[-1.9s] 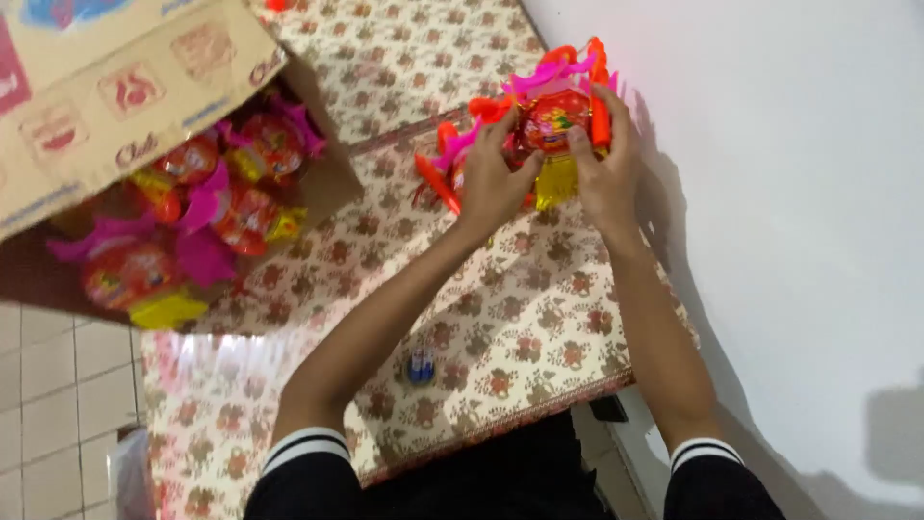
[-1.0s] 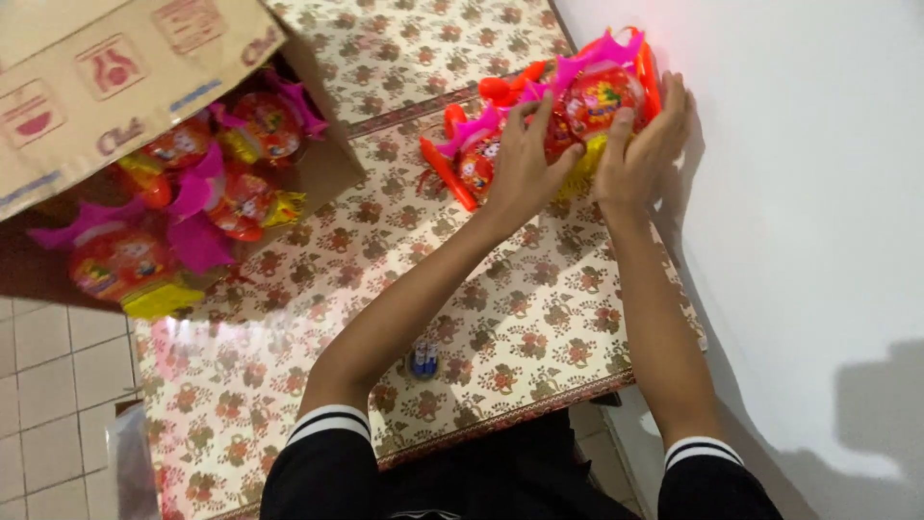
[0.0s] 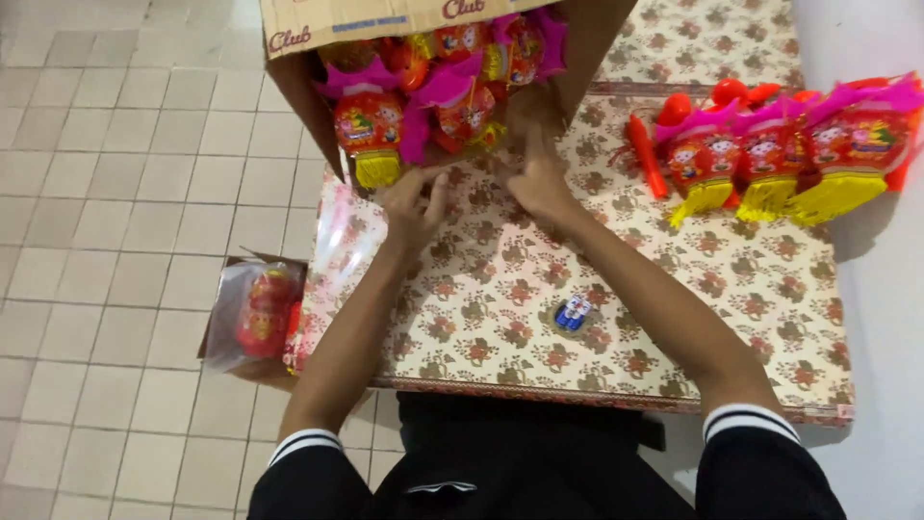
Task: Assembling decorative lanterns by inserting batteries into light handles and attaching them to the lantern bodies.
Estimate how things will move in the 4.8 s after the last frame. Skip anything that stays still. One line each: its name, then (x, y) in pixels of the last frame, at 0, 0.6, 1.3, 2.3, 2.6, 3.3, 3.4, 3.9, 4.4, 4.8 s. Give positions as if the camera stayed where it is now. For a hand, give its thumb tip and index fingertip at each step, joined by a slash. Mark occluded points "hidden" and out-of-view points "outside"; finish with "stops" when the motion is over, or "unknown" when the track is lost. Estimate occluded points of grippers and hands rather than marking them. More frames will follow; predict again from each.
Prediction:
small red lantern with pink roof and yellow fringe: (367, 118) (361, 129) (417, 141) (590, 180) (584, 193) (563, 171) (570, 164) stops
orange-red plastic light handle: hidden hidden hidden (494, 197) (502, 220) (521, 266) (524, 268) (530, 260) (532, 264) (528, 257)
left hand: (446, 176)/(451, 174) (399, 154)/(340, 125) (366, 221)/(351, 188) (498, 222)/(488, 205) (506, 241)/(511, 202) (520, 283)/(516, 262) (522, 285)/(519, 267) (526, 270)/(532, 249) (526, 274)/(524, 262) (521, 267)/(516, 247)
right hand: (487, 172)/(507, 143) (475, 175)/(494, 118) (441, 143)/(428, 119) (606, 198)/(624, 147) (605, 208)/(619, 167) (597, 189)/(615, 158) (601, 201)/(606, 194) (544, 263)/(551, 241) stops

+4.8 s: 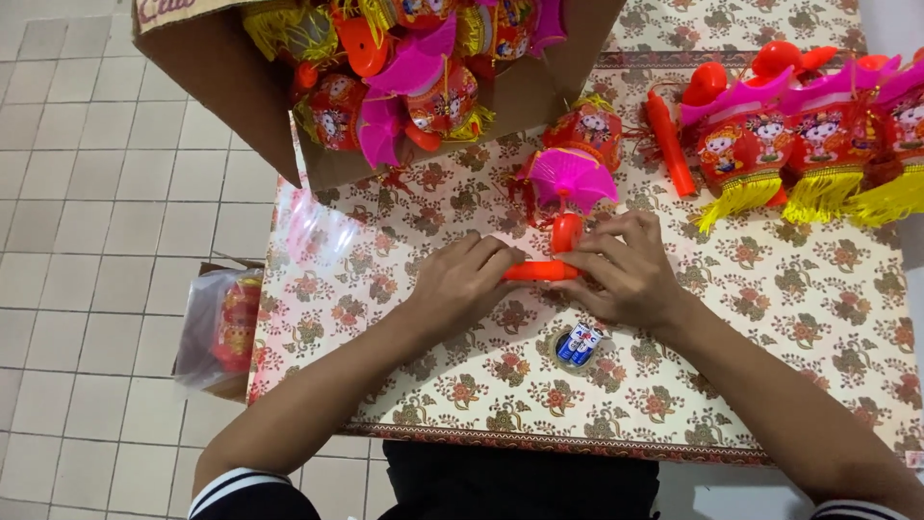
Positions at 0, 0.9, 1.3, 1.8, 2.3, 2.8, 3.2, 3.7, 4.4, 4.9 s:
orange-red plastic light handle: (531, 270) (531, 274) (527, 277) (529, 275) (532, 274) (518, 268) (498, 250) (511, 267) (532, 291) (533, 289)
pair of blue and white batteries: (579, 344) (579, 344) (579, 344) (579, 344) (579, 344) (579, 344) (579, 344) (578, 342) (562, 296) (584, 296)
left hand: (523, 281)/(517, 258) (526, 279)/(515, 269) (531, 288)/(517, 271) (530, 283)/(521, 264) (526, 282)/(517, 268) (524, 281)/(515, 265) (517, 269)/(512, 245) (524, 283)/(519, 254) (538, 309)/(543, 276) (535, 308)/(542, 275)
right hand: (551, 284)/(562, 257) (555, 284)/(562, 263) (555, 284)/(561, 264) (554, 286)/(559, 268) (552, 284)/(556, 268) (558, 271)/(568, 251) (567, 281)/(569, 261) (576, 352)/(577, 326) (567, 313)/(570, 300) (586, 320)/(610, 301)

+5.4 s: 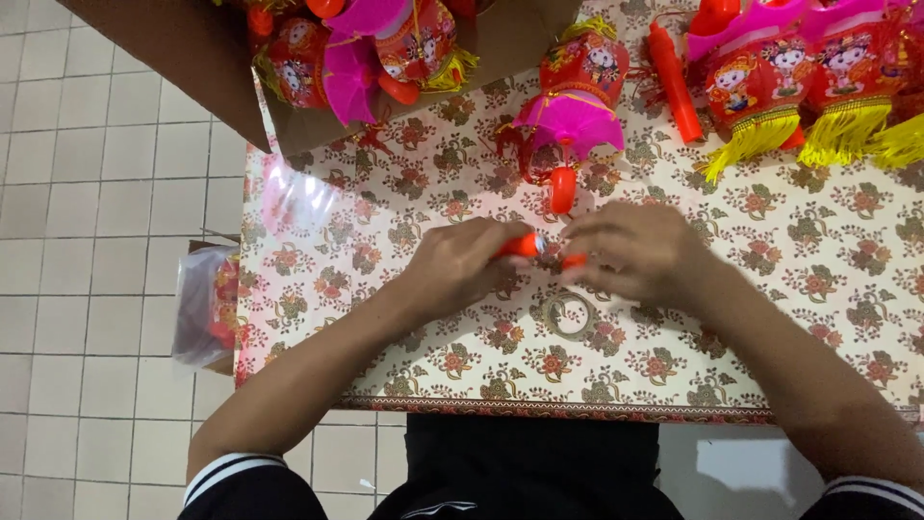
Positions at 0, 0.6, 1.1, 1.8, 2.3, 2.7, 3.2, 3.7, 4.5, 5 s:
left hand: (524, 264)/(528, 233) (525, 259)/(536, 230) (528, 269)/(529, 249) (524, 270)/(526, 242) (529, 280)/(536, 240) (524, 257)/(525, 230) (522, 258)/(525, 224) (518, 259)/(524, 226) (516, 263)/(515, 229) (512, 248)/(512, 230)
right hand: (570, 273)/(574, 250) (574, 254)/(565, 231) (550, 265)/(546, 246) (548, 258)/(551, 235) (548, 259)/(551, 244) (544, 257)/(548, 226) (556, 243)/(550, 234) (556, 244)/(550, 234) (557, 245)/(554, 224) (557, 246)/(551, 225)

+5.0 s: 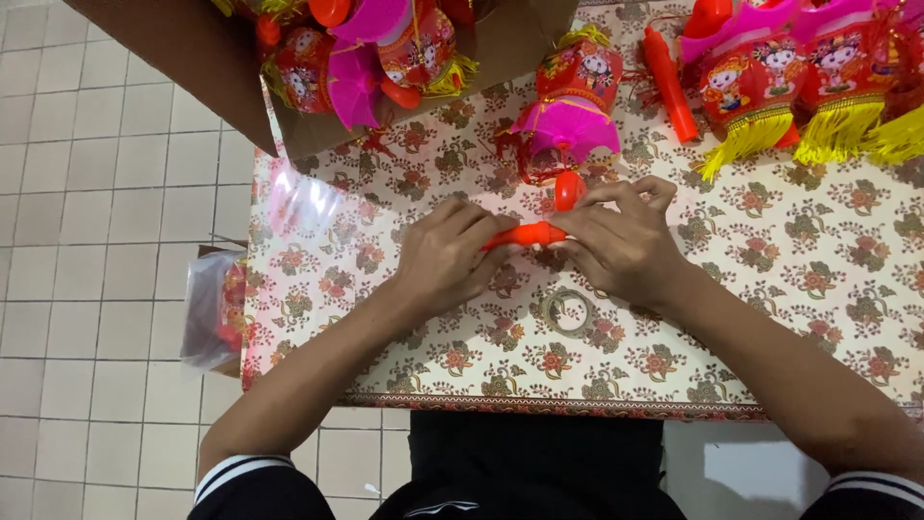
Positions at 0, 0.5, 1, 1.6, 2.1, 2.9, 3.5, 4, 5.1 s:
left hand: (510, 244)/(510, 226) (511, 242)/(519, 228) (517, 248)/(516, 223) (519, 250)/(507, 238) (516, 255)/(514, 223) (508, 233)/(497, 229) (506, 241)/(500, 230) (508, 243)/(504, 229) (516, 249)/(507, 251)

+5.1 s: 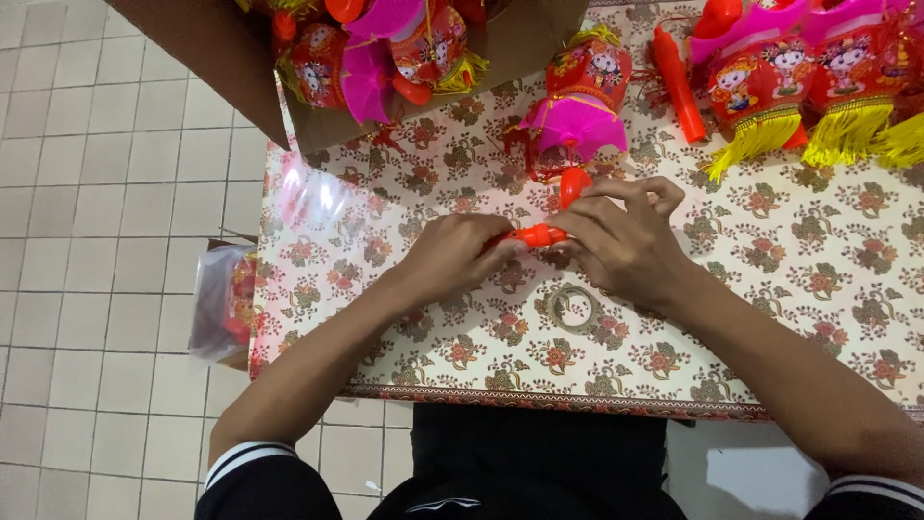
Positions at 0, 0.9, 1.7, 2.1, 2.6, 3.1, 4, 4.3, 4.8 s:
small red lantern with pink roof and yellow fringe: (583, 94) (583, 94) (583, 94) (562, 143) (543, 198) (568, 197) (590, 198) (586, 186) (580, 178)
orange-red plastic light handle: (525, 237) (531, 244) (525, 233) (507, 216) (476, 218) (467, 215) (471, 178) (458, 182) (473, 181)
left hand: (523, 245)/(513, 248) (530, 259)/(530, 232) (525, 257)/(527, 228) (506, 235)/(525, 198) (467, 239)/(499, 195) (459, 237)/(491, 172) (462, 190)/(490, 169) (451, 184)/(481, 163) (458, 191)/(482, 167)
right hand: (552, 244)/(554, 221) (554, 247)/(561, 223) (563, 227)/(564, 210) (633, 188)/(640, 149) (561, 239)/(590, 152) (555, 252)/(589, 159) (595, 218)/(611, 157) (562, 241)/(623, 155) (566, 214)/(580, 142)

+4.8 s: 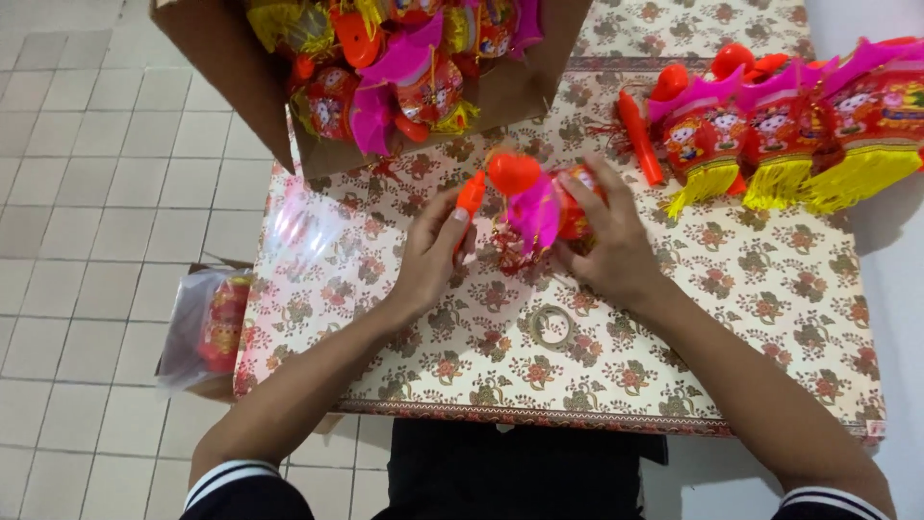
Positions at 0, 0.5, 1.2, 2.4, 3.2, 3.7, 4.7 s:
small red lantern with pink roof and yellow fringe: (560, 207) (560, 204) (515, 164) stops
orange-red plastic light handle: (468, 205) (477, 211) (515, 262) stops
left hand: (455, 212)/(475, 195) (479, 225)/(491, 214) (516, 281)/(512, 256) (510, 275)/(514, 249) (519, 295)/(508, 256) (512, 281)/(506, 263) (511, 289)/(505, 261)
right hand: (547, 239)/(560, 176) (586, 256)/(589, 229) (583, 224)/(577, 203) (529, 279)/(537, 249) (525, 278)/(535, 255) (527, 277)/(541, 269) (532, 272)/(547, 260)

